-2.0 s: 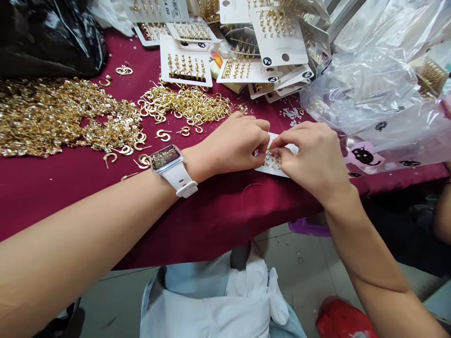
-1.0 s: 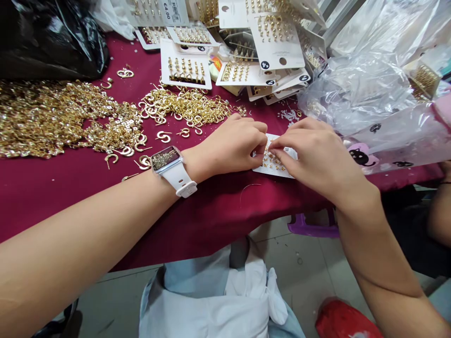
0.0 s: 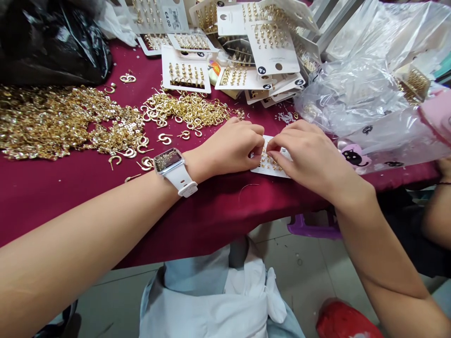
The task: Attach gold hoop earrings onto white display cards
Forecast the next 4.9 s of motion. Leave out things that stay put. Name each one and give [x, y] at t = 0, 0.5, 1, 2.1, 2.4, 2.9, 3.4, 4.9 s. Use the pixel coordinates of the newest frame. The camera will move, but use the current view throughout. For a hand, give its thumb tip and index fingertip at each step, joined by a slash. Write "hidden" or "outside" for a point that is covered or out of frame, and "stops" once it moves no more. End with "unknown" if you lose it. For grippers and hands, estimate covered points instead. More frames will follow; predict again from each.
left hand: [254, 155]/[250, 160] [254, 155]/[252, 160] [255, 155]/[251, 159] [255, 154]/[252, 159] [256, 155]/[254, 159] [254, 155]/[253, 158] [256, 154]/[253, 158] [263, 147]/[262, 147]

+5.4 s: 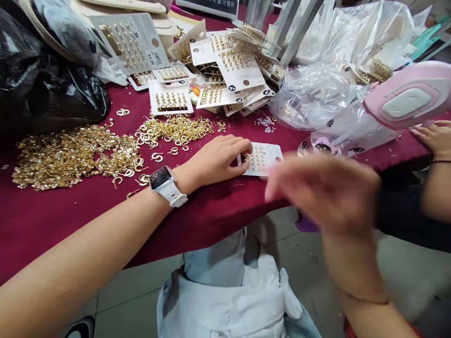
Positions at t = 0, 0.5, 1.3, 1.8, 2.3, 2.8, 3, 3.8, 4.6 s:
left hand: [247, 164]/[247, 159] [245, 159]/[235, 166] [246, 160]/[239, 163] stops
right hand: [277, 149]/[250, 154] [274, 134]/[266, 130] [268, 131]/[264, 131] [276, 126]/[269, 124] [268, 128]/[266, 129] [250, 155]/[251, 159] [249, 156]/[251, 160] [246, 160]/[248, 160] [250, 150]/[254, 151]

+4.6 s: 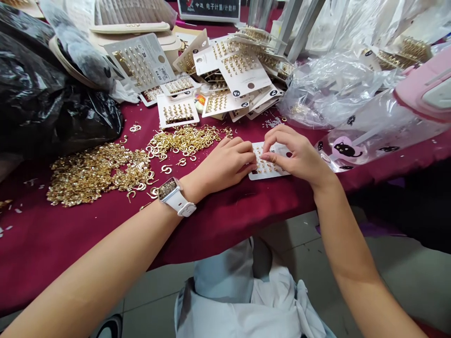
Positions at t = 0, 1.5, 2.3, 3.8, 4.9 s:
right hand: [259, 155]/[264, 156] [260, 161]/[263, 167] [259, 163]/[261, 167] [264, 153]/[260, 160] [267, 150]/[259, 163]

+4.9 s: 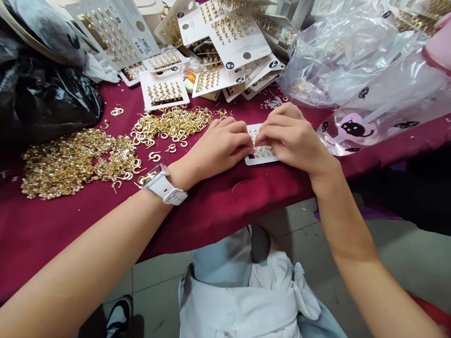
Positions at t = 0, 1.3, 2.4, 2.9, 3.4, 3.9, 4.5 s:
right hand: [264, 133]/[256, 148] [265, 137]/[262, 148] [262, 140]/[257, 149] [262, 140]/[254, 145] [260, 142]/[258, 150] stops

